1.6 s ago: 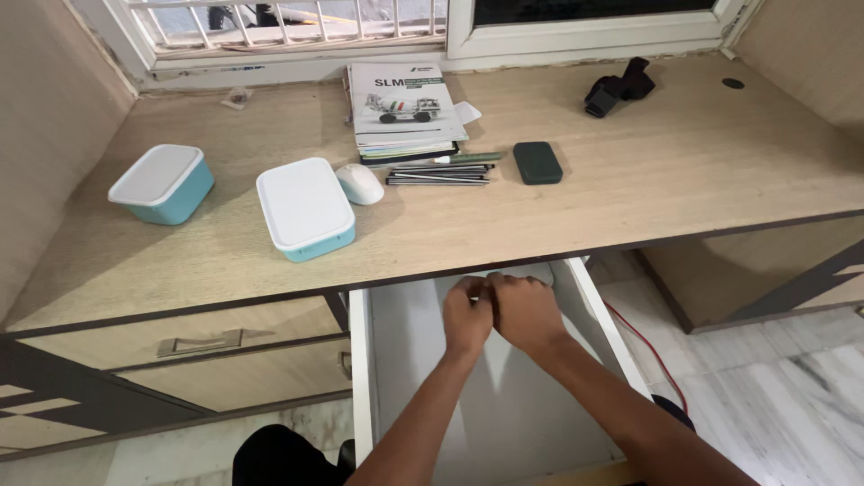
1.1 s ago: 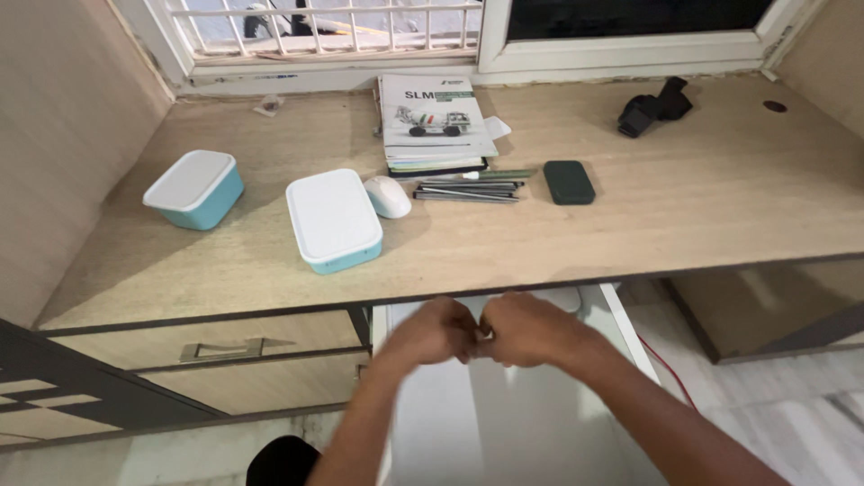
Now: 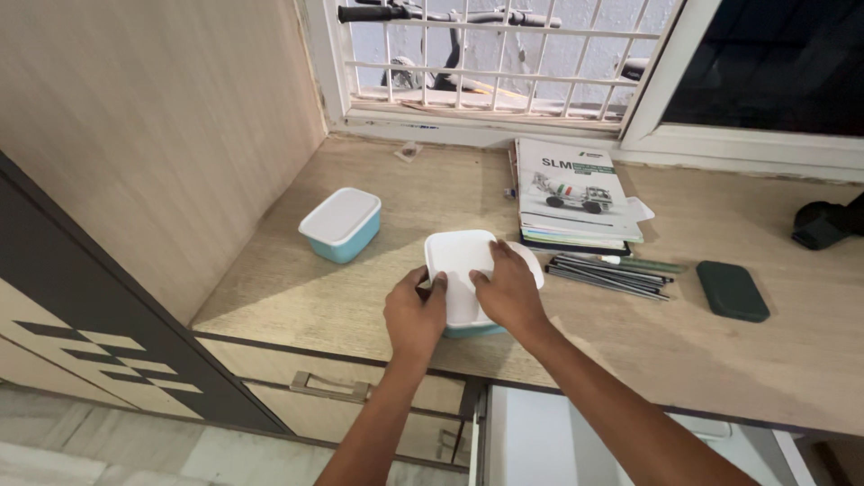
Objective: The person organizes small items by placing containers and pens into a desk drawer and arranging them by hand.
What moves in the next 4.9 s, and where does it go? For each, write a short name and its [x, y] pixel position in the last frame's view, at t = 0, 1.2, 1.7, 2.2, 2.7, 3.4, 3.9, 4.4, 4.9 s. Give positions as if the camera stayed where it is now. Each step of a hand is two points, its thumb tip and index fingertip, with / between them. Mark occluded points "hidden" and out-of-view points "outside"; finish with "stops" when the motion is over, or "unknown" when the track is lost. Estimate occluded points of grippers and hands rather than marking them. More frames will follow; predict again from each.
large teal container with white lid: [463, 279] [754, 405] outside outside outside [570, 428] stops
left hand: [442, 275]/[431, 268] [746, 399]/[717, 403] outside outside outside/[605, 483] [593, 444]/[548, 411] [596, 459]/[522, 420] [600, 470]/[549, 428] [605, 484]/[583, 458]
right hand: [474, 273]/[495, 241] [845, 437]/[850, 354] outside outside outside/[648, 476] outside/[596, 425] [598, 466]/[581, 424] [598, 467]/[585, 433] [591, 477]/[580, 440]

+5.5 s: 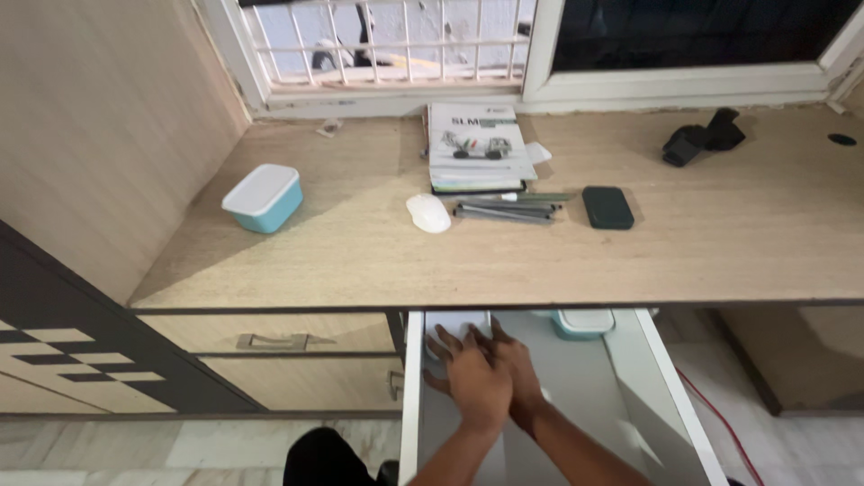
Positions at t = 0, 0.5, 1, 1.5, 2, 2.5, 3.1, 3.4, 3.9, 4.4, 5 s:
white computer mouse: [428, 213] [428, 213] [428, 213] [428, 213] [428, 213] [428, 213] [421, 210] [432, 216] [484, 233] [532, 265] [522, 339]
left hand: [492, 359]/[469, 329] [483, 357]/[461, 328] [473, 350]/[451, 332] [478, 355]/[472, 352] [412, 269]/[417, 272] [323, 234]/[322, 229] [398, 207]/[393, 206] [412, 203]/[396, 201] [479, 228]/[455, 209] [535, 270]/[497, 252] [521, 367]/[500, 334]
right hand: [469, 362]/[464, 341] [469, 359]/[461, 330] [480, 369]/[469, 326] [481, 357]/[473, 353] [421, 276]/[424, 274] [416, 231]/[416, 219] [407, 217]/[413, 190] [421, 224]/[422, 194] [482, 249]/[489, 213] [549, 288]/[541, 245] [551, 368]/[533, 332]

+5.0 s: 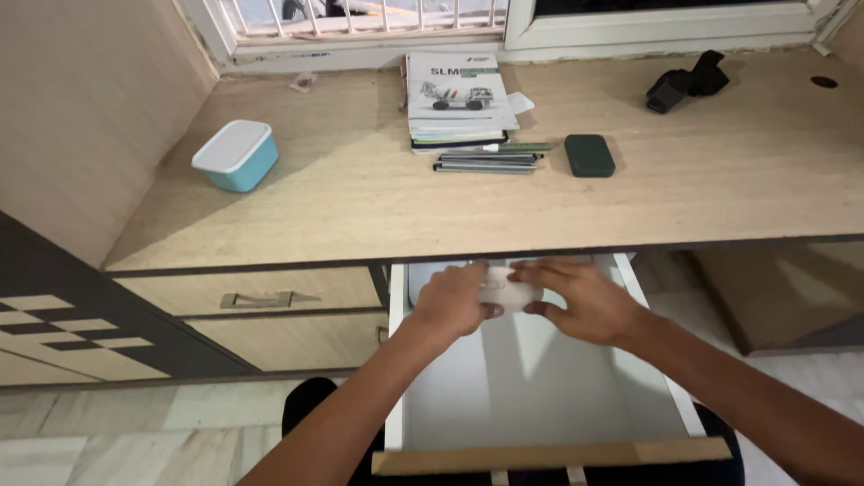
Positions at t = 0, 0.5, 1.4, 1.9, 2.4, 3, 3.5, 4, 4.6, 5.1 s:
white computer mouse: [505, 288] [476, 343] [453, 323] [442, 321] stops
small teal container with white lid: [236, 155] [236, 155] [236, 155] [236, 155] [236, 155] [236, 155] [228, 146] [226, 146] [256, 141] [313, 138]
left hand: [502, 312]/[482, 281] [463, 363]/[446, 324] [449, 343]/[444, 335] [450, 347]/[447, 342] [448, 302]/[442, 296] [306, 171]/[303, 173] [206, 147]/[196, 169] [198, 146]/[203, 164] [227, 149]/[249, 158] [259, 129]/[240, 148]
right hand: [531, 310]/[514, 277] [481, 362]/[469, 329] [467, 340]/[471, 327] [471, 341]/[480, 345] [464, 302]/[478, 307] [378, 191]/[385, 193] [276, 158]/[274, 156] [243, 155]/[250, 153] [237, 111]/[280, 127] [293, 133]/[321, 120]

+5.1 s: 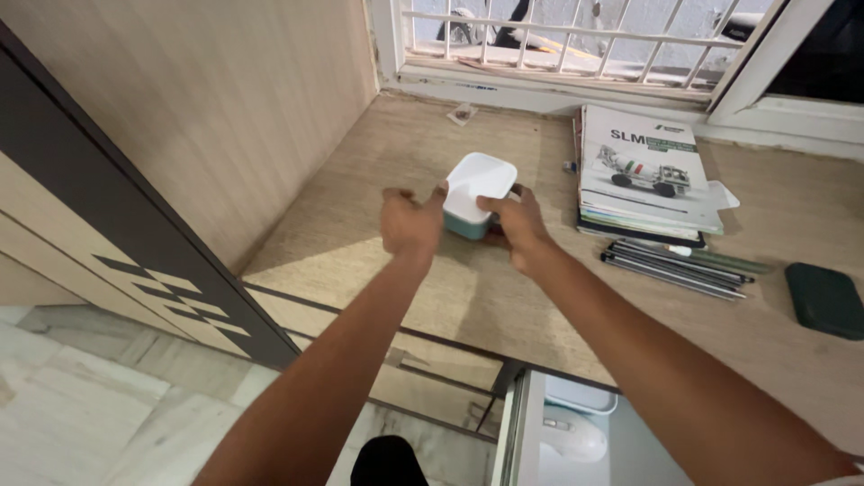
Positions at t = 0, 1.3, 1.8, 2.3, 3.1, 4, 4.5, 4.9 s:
small teal container with white lid: [478, 193] [642, 274] [718, 332] [776, 412] outside [672, 424] [681, 424] [669, 415]
left hand: [444, 189]/[413, 201] [637, 268]/[603, 237] [725, 320]/[697, 310] [827, 413]/[771, 395] [753, 480]/[702, 474] [697, 473]/[679, 418] [681, 457]/[674, 432] [679, 445]/[677, 416]
right hand: [479, 201]/[506, 185] [695, 302]/[693, 274] [797, 358]/[773, 322] [858, 422]/[815, 385] outside [720, 418]/[728, 409] [698, 440]/[716, 414] [684, 428]/[700, 406]

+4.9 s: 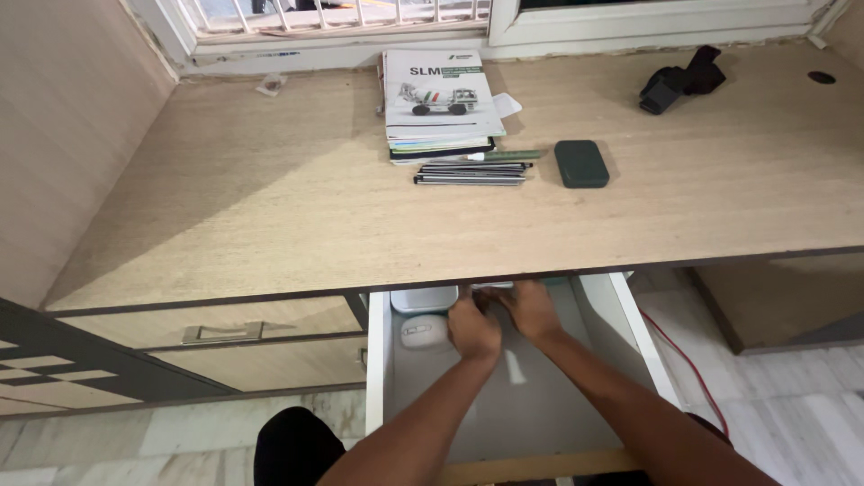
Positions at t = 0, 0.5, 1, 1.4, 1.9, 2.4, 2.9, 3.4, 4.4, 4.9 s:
left hand: [481, 303]/[478, 283] [499, 296]/[484, 284] [496, 305]/[487, 291] [490, 292]/[484, 281] [485, 289]/[484, 282] [497, 294]/[485, 277] [500, 293]/[478, 273] [505, 297]/[489, 279] [499, 298]/[487, 279] [501, 295]/[497, 282]
right hand: [489, 291]/[500, 271] [500, 286]/[502, 272] [503, 285]/[506, 275] [498, 292]/[499, 275] [514, 300]/[512, 284] [513, 309]/[514, 286] [526, 312]/[515, 282] [517, 307]/[519, 294] [517, 306]/[513, 285] [512, 308]/[510, 293]

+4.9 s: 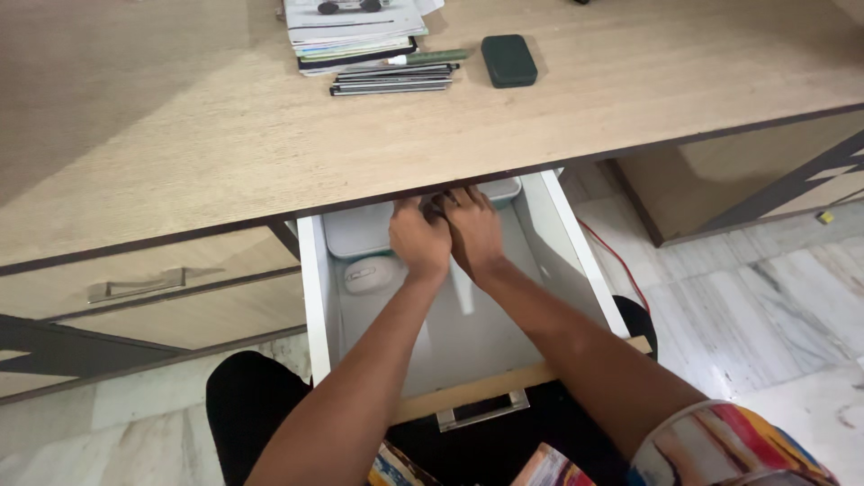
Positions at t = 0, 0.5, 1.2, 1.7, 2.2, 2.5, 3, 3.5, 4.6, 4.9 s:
dark green case: [509, 61] [509, 61] [509, 61] [509, 61] [509, 61] [509, 61] [509, 61] [509, 61] [502, 69] [497, 43]
left hand: [430, 206]/[425, 193] [429, 204]/[410, 191] [428, 216]/[415, 192] [427, 166]/[441, 148] [397, 105]/[403, 93] [334, 66]/[333, 46] [262, 12]/[247, 3] [296, 14]/[278, 17] [455, 21]/outside outside
right hand: [443, 218]/[440, 203] [450, 219]/[443, 202] [454, 217]/[448, 205] [446, 170]/[451, 155] [499, 53]/[502, 52] [502, 5]/[504, 2] outside [404, 4]/outside [469, 37]/[499, 20] [469, 0]/[487, 12]

